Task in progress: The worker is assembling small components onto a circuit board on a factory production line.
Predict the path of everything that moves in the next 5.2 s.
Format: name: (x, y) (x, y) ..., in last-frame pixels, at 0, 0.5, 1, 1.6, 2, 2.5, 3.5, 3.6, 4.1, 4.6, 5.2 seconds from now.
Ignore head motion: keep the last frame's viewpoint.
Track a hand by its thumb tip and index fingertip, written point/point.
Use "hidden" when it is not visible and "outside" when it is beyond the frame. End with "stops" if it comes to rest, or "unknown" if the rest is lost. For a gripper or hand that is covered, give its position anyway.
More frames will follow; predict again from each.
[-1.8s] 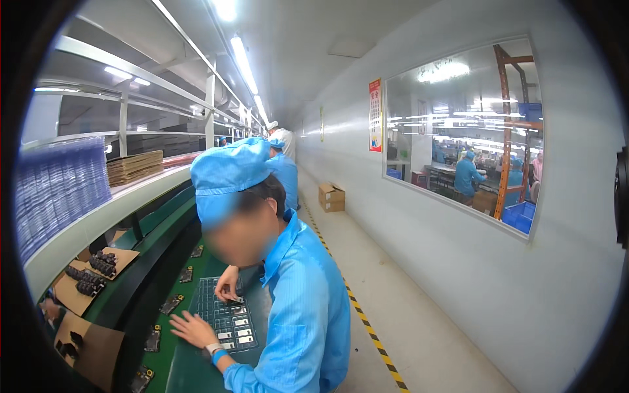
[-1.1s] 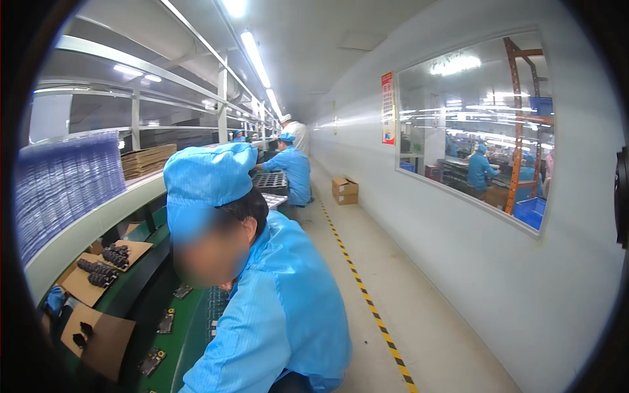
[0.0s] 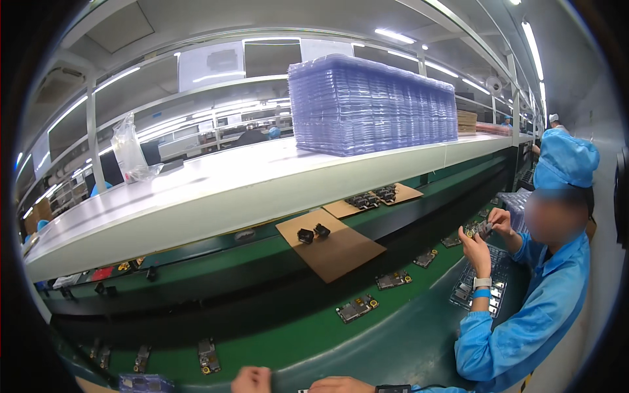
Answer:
circuit board with yellow ring: (208, 356) (207, 351) outside outside outside outside outside outside outside outside (320, 321)
small metal shield cover: (303, 391) (306, 391) (309, 391) outside outside outside hidden hidden hidden hidden hidden
left hand: (264, 373)/(257, 375) (206, 362)/(198, 357) outside/(306, 389) outside/(298, 391) outside/(300, 392) outside outside outside outside outside/(301, 380) (280, 386)/(278, 377)
right hand: outside outside outside/(321, 388) outside outside outside outside/(316, 392) outside outside outside (321, 346)/(323, 339)

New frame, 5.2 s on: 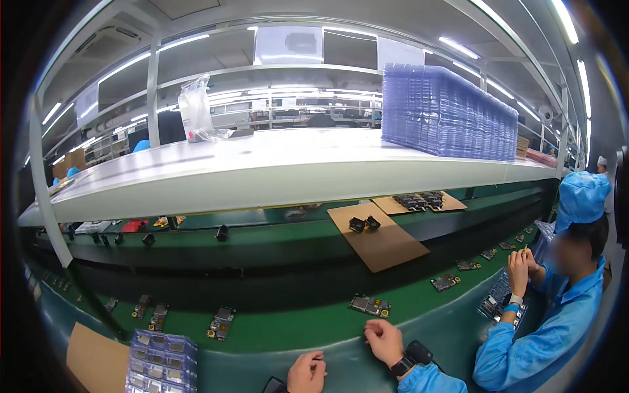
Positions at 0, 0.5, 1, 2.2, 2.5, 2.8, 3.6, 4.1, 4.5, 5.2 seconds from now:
circuit board with yellow ring: (370, 306) (350, 308) (346, 307) (373, 295) stops
circuit board with yellow ring: (221, 323) (221, 323) (221, 323) (221, 323) (221, 323) (221, 323) (329, 375) (312, 373) (312, 377) (313, 380)
small metal shield cover: hidden hidden hidden hidden (335, 361) (348, 365) (336, 384) (328, 391) (328, 392) (322, 392)
left hand: (321, 362)/(320, 354) (320, 365)/(319, 356) outside (306, 385)/(297, 383) (344, 364)/(339, 363) (291, 339)/(271, 332) (316, 384)/(320, 376) outside/(317, 380) outside/(319, 382) outside/(315, 387)
right hand: (366, 330)/(367, 323) (358, 318)/(356, 300) (361, 313)/(359, 297) (336, 392)/(331, 381) (350, 375)/(349, 361) (355, 371)/(352, 366) (350, 392)/(346, 385) outside/(340, 392) outside outside

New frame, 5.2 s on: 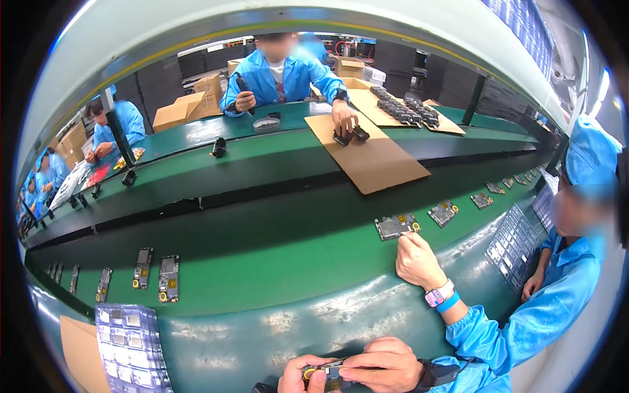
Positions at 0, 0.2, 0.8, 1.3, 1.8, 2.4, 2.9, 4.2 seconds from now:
circuit board with yellow ring: (329, 375) (331, 379) (318, 383) (314, 386) (322, 375) outside (292, 375) (347, 257)
left hand: (321, 372)/(321, 359) (323, 373)/(321, 360) (320, 375)/(316, 360) (315, 379)/(313, 366) (315, 365)/(314, 356) (319, 370)/(321, 365) (269, 328)/(274, 326) (265, 348)/(257, 340)
right hand: (358, 375)/(350, 375) (358, 377)/(351, 376) (346, 374)/(350, 365) (341, 376)/(346, 368) (332, 371)/(337, 361) (319, 385)/(335, 386) (313, 348)/(325, 357) (301, 295)/(297, 288)

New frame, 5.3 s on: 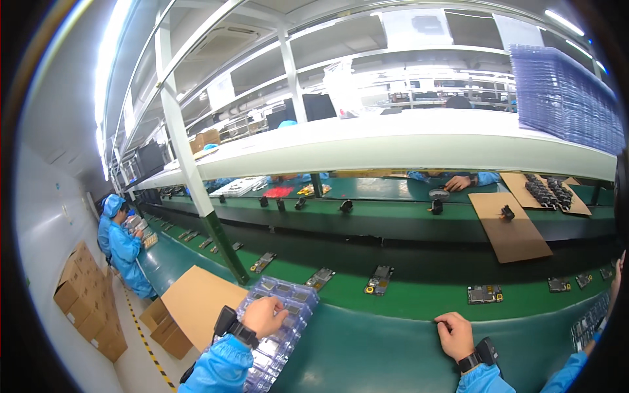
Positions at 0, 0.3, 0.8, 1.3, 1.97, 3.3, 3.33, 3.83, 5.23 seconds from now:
circuit board with yellow ring: (319, 279) (319, 279) (319, 279) (319, 279) (319, 279) (319, 279) (319, 279) (382, 281) (436, 328)
small metal shield cover: hidden hidden (403, 336) (437, 327) (441, 326) hidden hidden (430, 326) (435, 354)
left hand: (287, 315)/(279, 311) (292, 311)/(278, 307) (401, 332)/(394, 322) (439, 328)/(436, 320) (435, 321)/(437, 324) (343, 291)/(333, 283) (340, 292)/(328, 284) (362, 283)/(359, 275) (421, 340)/(430, 340)
right hand: (443, 323)/(439, 320) (439, 324)/(436, 321) (421, 339)/(423, 328) (438, 335)/(442, 322) (442, 332)/(444, 325) (430, 336)/(432, 333) (431, 335)/(434, 334) (435, 334)/(437, 330) (440, 367)/(440, 354)

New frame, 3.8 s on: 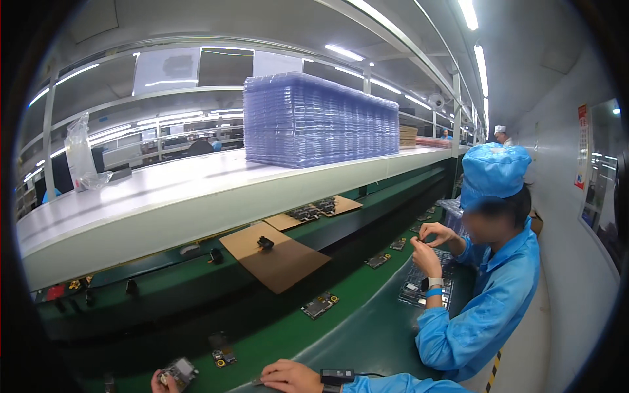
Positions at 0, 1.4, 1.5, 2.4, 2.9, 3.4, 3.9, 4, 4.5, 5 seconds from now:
circuit board with yellow ring: (178, 373) (256, 388) (253, 389) outside outside outside outside outside outside outside
small metal shield cover: (258, 382) outside outside outside hidden hidden hidden hidden hidden hidden
left hand: (170, 376)/(161, 369) outside/(270, 392) outside/(268, 392) outside outside outside outside outside outside outside/(220, 386)
right hand: (269, 385)/(266, 381) outside outside outside outside outside outside outside outside outside

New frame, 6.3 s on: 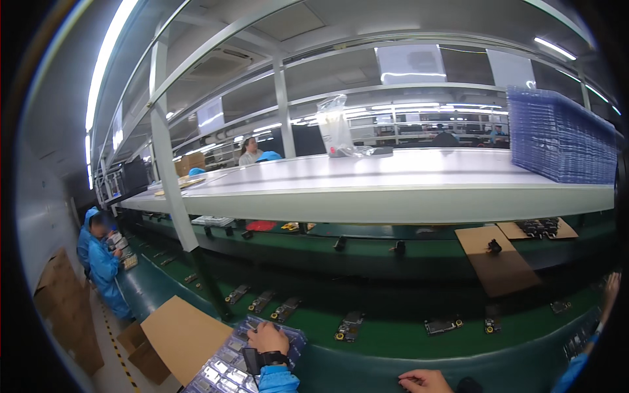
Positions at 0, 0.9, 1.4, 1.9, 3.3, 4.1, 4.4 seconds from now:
circuit board with yellow ring: (349, 326) (349, 326) (349, 326) (349, 326) (349, 326) (415, 372) (411, 370)
small metal shield cover: hidden hidden hidden hidden (415, 365) (414, 376) (411, 379)
left hand: (281, 333)/(271, 325) (292, 340)/(279, 336) (295, 346)/(286, 342) (341, 329)/(334, 328) (384, 345)/(367, 335) (400, 370)/(406, 367) (396, 372)/(402, 366)
right hand: (405, 382)/(403, 378) (403, 383)/(402, 379) (403, 383)/(402, 379) (403, 383)/(402, 375) (411, 374)/(410, 368) (417, 387)/(417, 378) (414, 389)/(415, 380)

